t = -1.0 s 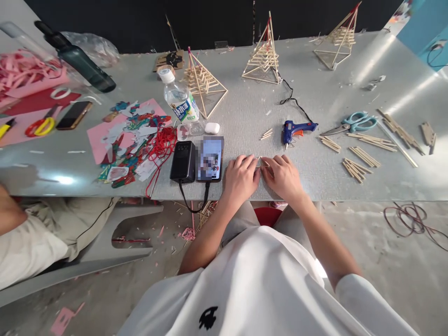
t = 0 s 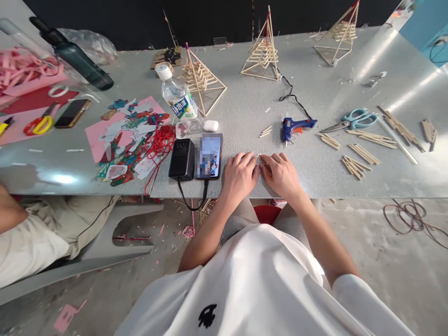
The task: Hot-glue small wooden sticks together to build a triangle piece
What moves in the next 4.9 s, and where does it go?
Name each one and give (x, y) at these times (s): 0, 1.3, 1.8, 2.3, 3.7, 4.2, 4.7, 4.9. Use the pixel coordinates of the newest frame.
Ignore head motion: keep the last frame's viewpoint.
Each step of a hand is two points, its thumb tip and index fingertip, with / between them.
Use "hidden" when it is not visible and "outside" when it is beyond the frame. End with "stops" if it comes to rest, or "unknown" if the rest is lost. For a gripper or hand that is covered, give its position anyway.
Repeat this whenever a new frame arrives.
blue hot glue gun: (292, 125) (292, 125) (292, 125) (292, 125) (292, 125) (291, 125) (286, 78) (273, 79)
right hand: (262, 164)/(260, 158) (262, 165)/(259, 155) (262, 165)/(260, 152) (269, 172)/(267, 163) (317, 135)/(319, 114) (305, 125)/(304, 123) (283, 102)/(285, 102) (272, 108)/(270, 110)

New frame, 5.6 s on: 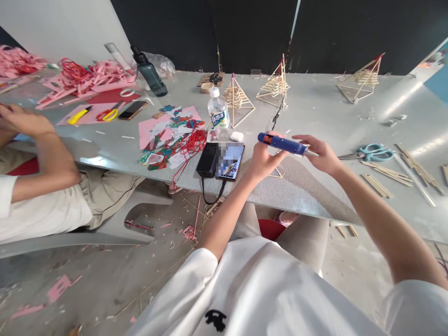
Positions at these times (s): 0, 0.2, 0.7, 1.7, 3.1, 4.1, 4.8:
blue hot glue gun: (281, 144) (272, 162) (257, 161) (259, 161) stops
left hand: (293, 145)/(285, 141) (277, 155)/(271, 155) (260, 154)/(262, 149) (260, 153)/(268, 146) (259, 154)/(272, 146) (258, 153)/(271, 146) (255, 154)/(272, 140)
right hand: (292, 148)/(288, 140) (308, 149)/(303, 150) (310, 154)/(303, 158) (275, 176)/(269, 165) (273, 178)/(269, 173) stops

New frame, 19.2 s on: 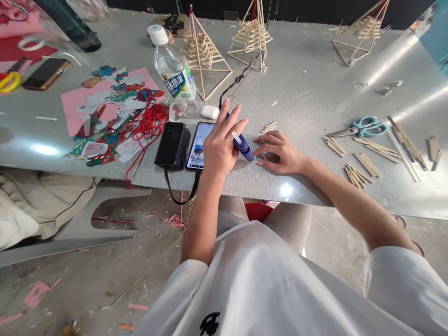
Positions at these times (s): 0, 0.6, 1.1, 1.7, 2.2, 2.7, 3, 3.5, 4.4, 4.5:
blue hot glue gun: (242, 146) (240, 144) (235, 140) (248, 87) (261, 76) (294, 99) (310, 115) (299, 118) stops
left hand: (232, 134)/(253, 120) (230, 135)/(248, 120) (228, 129)/(243, 117) (247, 86)/(269, 70) (253, 91)/(262, 81) (275, 105)/(286, 95) (295, 119)/(300, 118) (255, 150)/(266, 141) (250, 179)/(249, 162) (249, 180)/(249, 162)
right hand: (258, 164)/(253, 156) (258, 165)/(253, 157) (270, 146)/(263, 137) (306, 111)/(294, 117) (355, 84)/(340, 94) unknown

